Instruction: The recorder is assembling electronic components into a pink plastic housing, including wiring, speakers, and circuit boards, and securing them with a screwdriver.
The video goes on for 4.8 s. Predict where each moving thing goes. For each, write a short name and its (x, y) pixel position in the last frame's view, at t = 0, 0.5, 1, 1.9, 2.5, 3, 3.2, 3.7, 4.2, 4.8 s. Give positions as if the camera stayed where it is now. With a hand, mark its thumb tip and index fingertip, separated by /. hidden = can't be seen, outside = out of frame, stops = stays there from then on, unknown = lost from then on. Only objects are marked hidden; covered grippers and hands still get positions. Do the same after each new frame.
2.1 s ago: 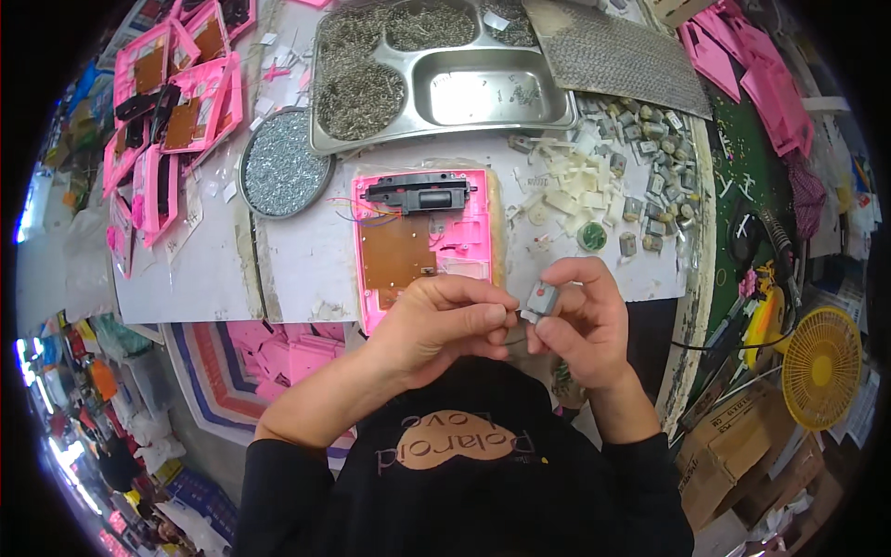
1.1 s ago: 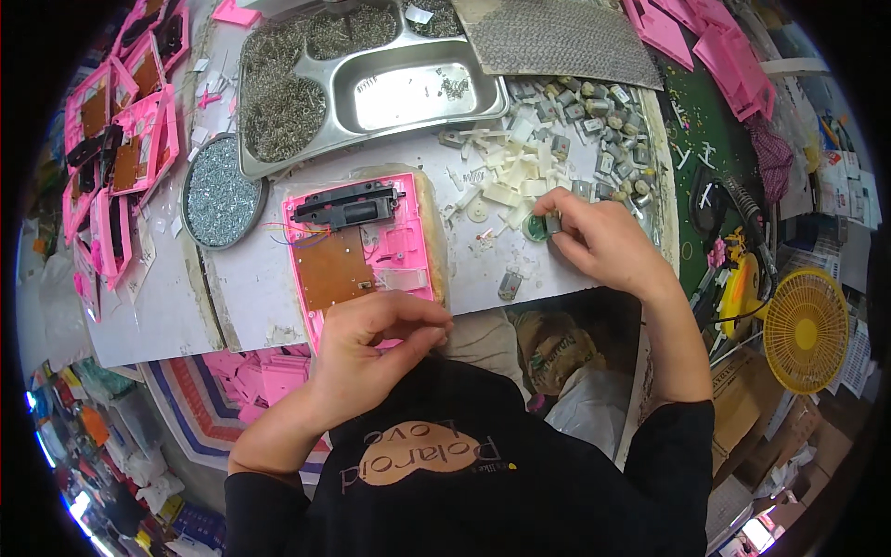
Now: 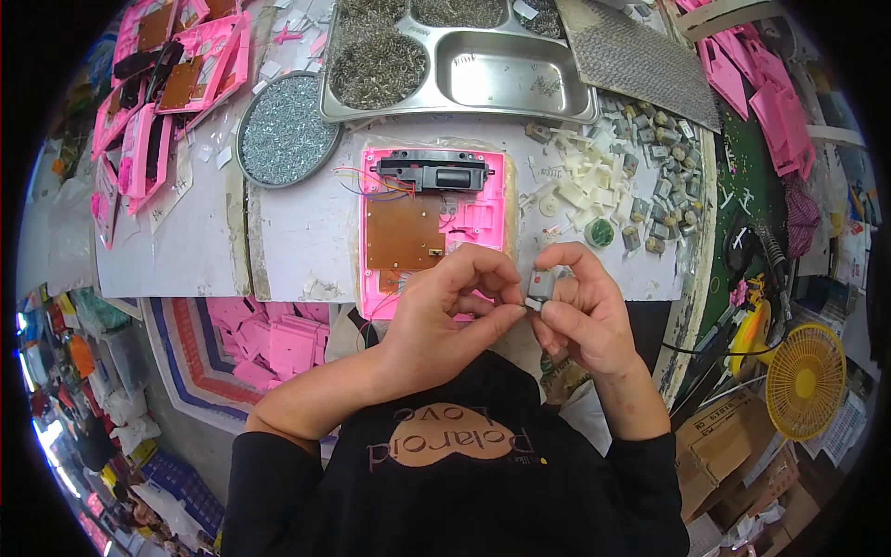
small silver motor: (540, 287) (535, 298) (538, 269) (541, 215) (487, 216) hidden hidden hidden hidden hidden
thin colored wires: (376, 189) (376, 189) (376, 189) (376, 189) (412, 213) (408, 228) (391, 229) (393, 215) (413, 215) (394, 206)
left hand: (514, 313)/(514, 275) (504, 312)/(507, 287) (490, 309)/(494, 294) (459, 283)/(456, 273) (402, 244)/(398, 234) (400, 251)/(392, 249) (372, 255)/(354, 224) (366, 247)/(350, 214) (400, 212)/(400, 196) (388, 181)/(389, 178)
right hand: (545, 304)/(534, 259) (519, 323)/(534, 260) (512, 326)/(510, 299) (535, 241)/(546, 202) (496, 230)/(498, 208) (433, 213)/(428, 196) (435, 210)/(427, 193) (446, 206)/(441, 200) (447, 215)/(445, 201) (427, 212)/(427, 191)

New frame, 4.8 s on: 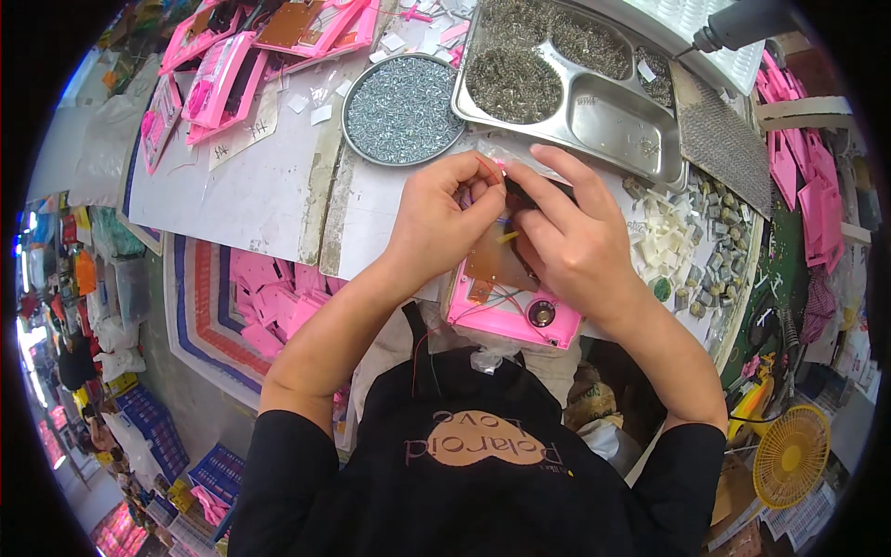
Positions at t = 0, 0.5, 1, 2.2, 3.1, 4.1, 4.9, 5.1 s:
black soldering iron: (789, 327) (789, 327) (789, 327) (761, 353) (642, 253) (665, 333) (652, 325) (649, 326)
thin colored wires: (504, 220) (563, 240) (572, 241) hidden hidden hidden hidden hidden
left hand: (499, 193)/(500, 190) (533, 254)/(555, 224) (548, 245)/(559, 230) (558, 255)/(566, 248) (566, 261)/(573, 253) (562, 250)/(578, 243) stops
right hand: (534, 234)/(540, 215) (568, 253)/(574, 243) (572, 250)/(586, 246) (763, 400)/(769, 374) (601, 270)/(638, 242) (642, 335)/(659, 315) (629, 335)/(642, 313) (625, 335)/(641, 314)

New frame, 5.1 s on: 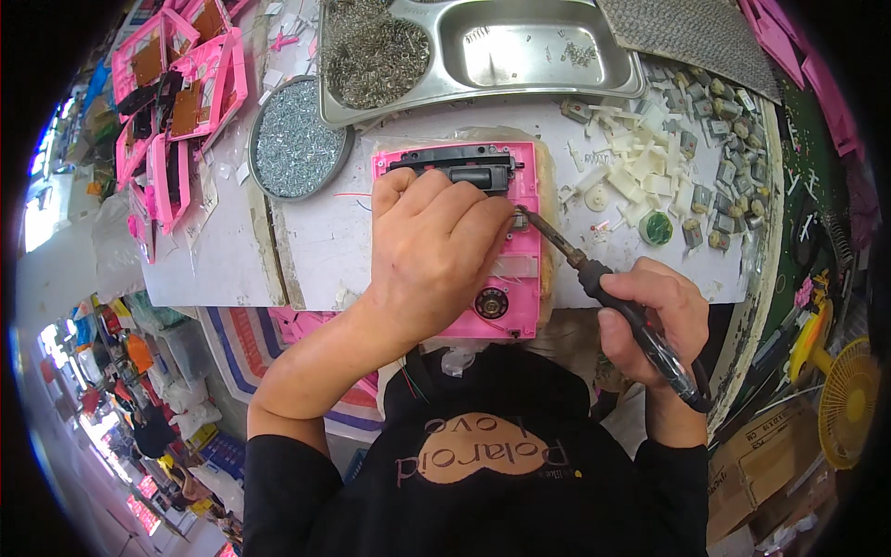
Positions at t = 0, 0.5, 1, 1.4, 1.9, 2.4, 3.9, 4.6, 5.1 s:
black soldering iron: (620, 298) (631, 302) (644, 302) (649, 298) (656, 301) (660, 304) (636, 315) (639, 318) (650, 315)
left hand: (496, 220)/(502, 211) (499, 220)/(504, 212) (498, 219)/(505, 212) (496, 221)/(504, 210) (495, 222)/(504, 210) (491, 225)/(503, 210) (494, 235)/(499, 231) (494, 236)/(508, 228) (494, 234)/(506, 228)
right hand: (602, 308)/(613, 279) (612, 310)/(621, 278) (624, 306)/(637, 273) (632, 305)/(646, 270) (638, 311)/(655, 276) (642, 312)/(661, 278) (615, 327)/(629, 296) (622, 325)/(634, 293) (636, 326)/(652, 292)

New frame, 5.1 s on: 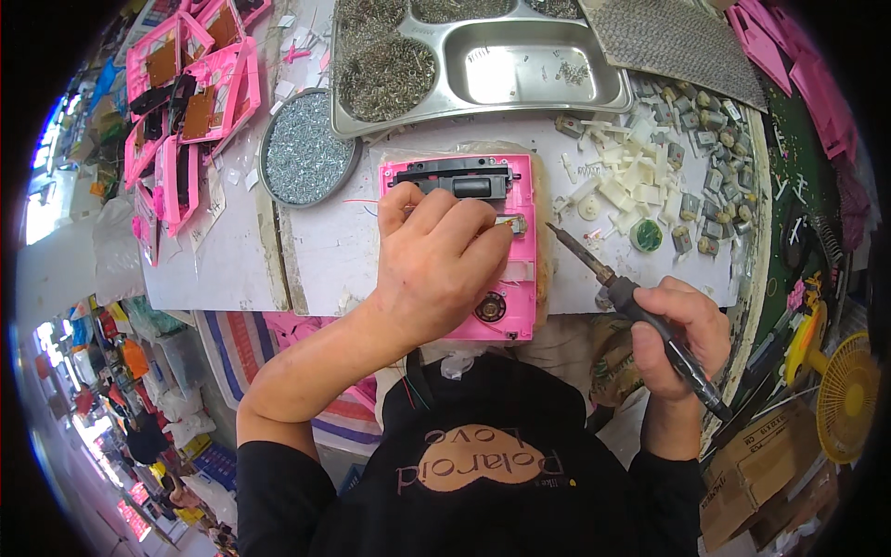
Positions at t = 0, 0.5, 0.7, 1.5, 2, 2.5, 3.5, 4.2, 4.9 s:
black soldering iron: (642, 313) (650, 311) (662, 299) (506, 150) (505, 159) (561, 181) (564, 282) (569, 283) (564, 270)
thin colored wires: hidden hidden (436, 216) (471, 196) (472, 203) (478, 216) (485, 213) stops
left hand: (493, 242)/(504, 235) (469, 237)/(469, 193) (402, 245)/(390, 198) (462, 213)/(460, 202) (451, 215)/(449, 206) (450, 222)/(443, 215) stops
right hand: (629, 324)/(643, 291) (640, 322)/(655, 290) (655, 313)/(668, 278) (476, 199)/(461, 106) (479, 202)/(461, 119) (522, 215)/(530, 149) (545, 293)/(547, 267) (552, 289)/(557, 264) (548, 276)/(546, 248)

